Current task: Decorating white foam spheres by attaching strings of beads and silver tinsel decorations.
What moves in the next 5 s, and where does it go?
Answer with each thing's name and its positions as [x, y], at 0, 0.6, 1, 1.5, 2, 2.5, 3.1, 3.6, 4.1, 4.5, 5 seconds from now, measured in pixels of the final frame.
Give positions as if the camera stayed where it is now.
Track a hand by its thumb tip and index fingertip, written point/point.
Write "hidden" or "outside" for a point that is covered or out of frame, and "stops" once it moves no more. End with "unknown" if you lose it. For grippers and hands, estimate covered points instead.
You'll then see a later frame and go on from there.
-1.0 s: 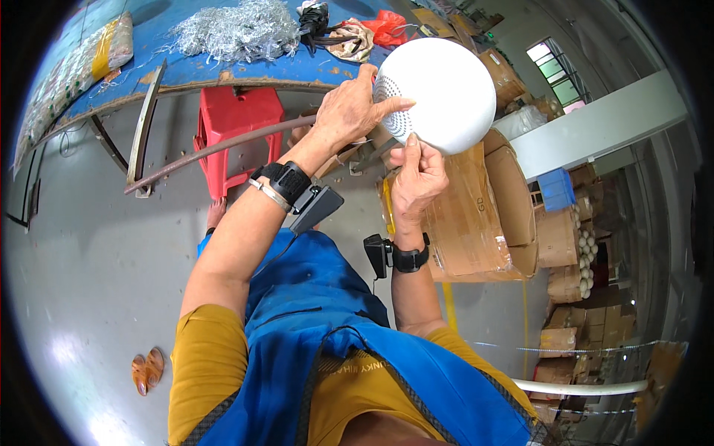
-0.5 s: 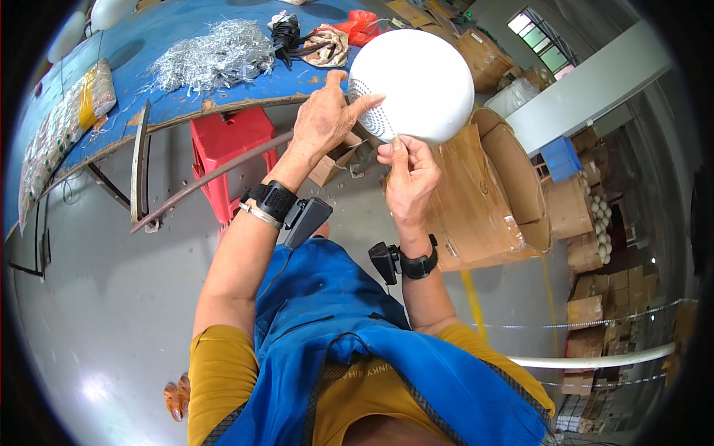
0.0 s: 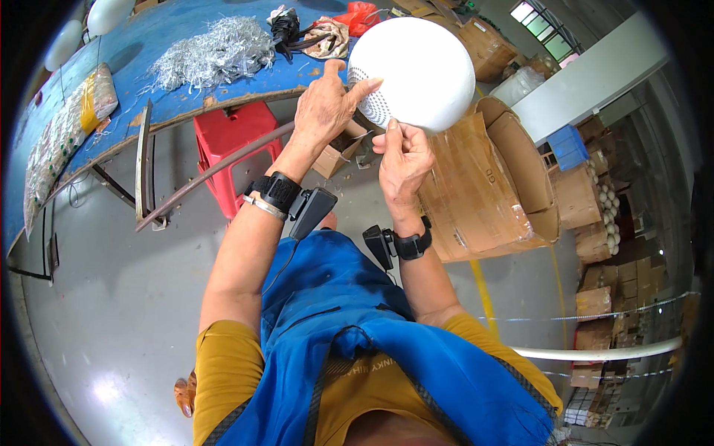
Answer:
left hand: [382, 85]/[341, 72] [382, 91]/[351, 77] [392, 107]/[350, 82] [389, 106]/[350, 69] [389, 96]/[349, 65] [391, 102]/[350, 68] [391, 95]/[348, 69] [395, 106]/[349, 64] [394, 105]/[350, 71] [392, 104]/[350, 68] [390, 96]/[347, 69]
right hand: [393, 124]/[389, 127] [393, 124]/[386, 132] [390, 123]/[384, 125] [392, 122]/[388, 123] [393, 129]/[390, 125] [394, 125]/[398, 118] [393, 121]/[399, 112] [391, 122]/[393, 121] [393, 121]/[396, 122] [391, 121]/[391, 122] [391, 119]/[388, 128]

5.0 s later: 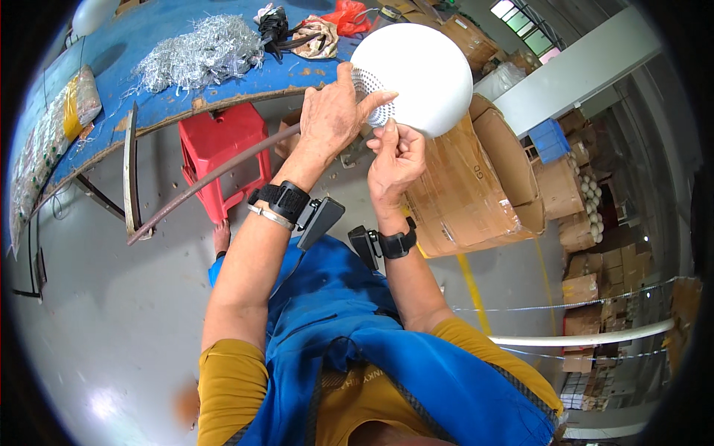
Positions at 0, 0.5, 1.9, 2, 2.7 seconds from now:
white foam sphere with beaded rings: [412, 81] [409, 78] [380, 79] stops
left hand: [392, 99]/[347, 71] [390, 97]/[346, 74] [165, 270]/[151, 268] [165, 278]/[152, 277] [187, 291]/[176, 288]
right hand: [393, 122]/[389, 131] [394, 116]/[386, 136] [470, 96]/[443, 91] [473, 98]/[446, 91] [625, 246]/[627, 238]

